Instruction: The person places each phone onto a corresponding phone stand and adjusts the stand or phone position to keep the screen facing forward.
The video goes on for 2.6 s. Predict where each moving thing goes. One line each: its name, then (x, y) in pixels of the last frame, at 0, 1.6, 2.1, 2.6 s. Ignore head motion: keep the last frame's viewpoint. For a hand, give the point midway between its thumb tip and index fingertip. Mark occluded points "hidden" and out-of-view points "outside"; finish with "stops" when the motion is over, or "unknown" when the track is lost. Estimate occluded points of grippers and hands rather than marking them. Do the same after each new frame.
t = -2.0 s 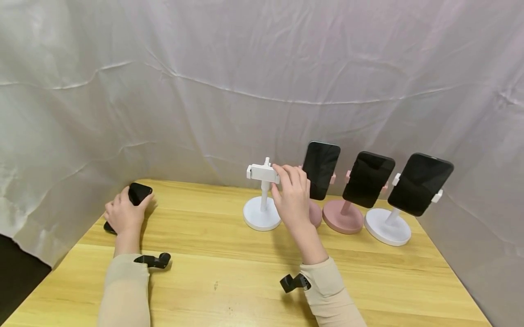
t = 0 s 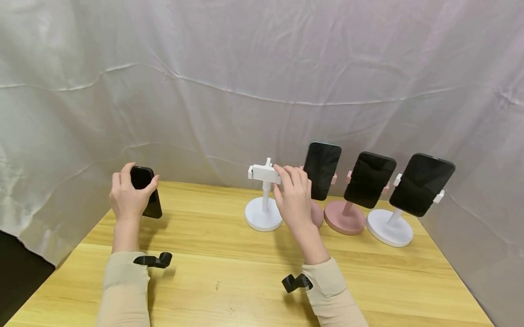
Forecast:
black smartphone: (147, 192) (162, 179) (171, 179) (182, 180)
left hand: (148, 171) (167, 156) (176, 155) (189, 157)

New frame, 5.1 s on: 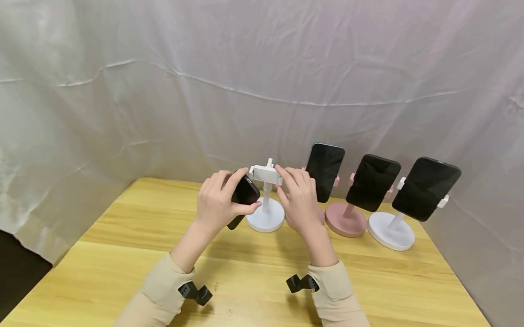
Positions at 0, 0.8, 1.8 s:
black smartphone: (241, 199) (253, 189) (262, 181)
white phone stand: (267, 197) (267, 197) (267, 211)
left hand: (255, 186) (263, 170) (271, 156)

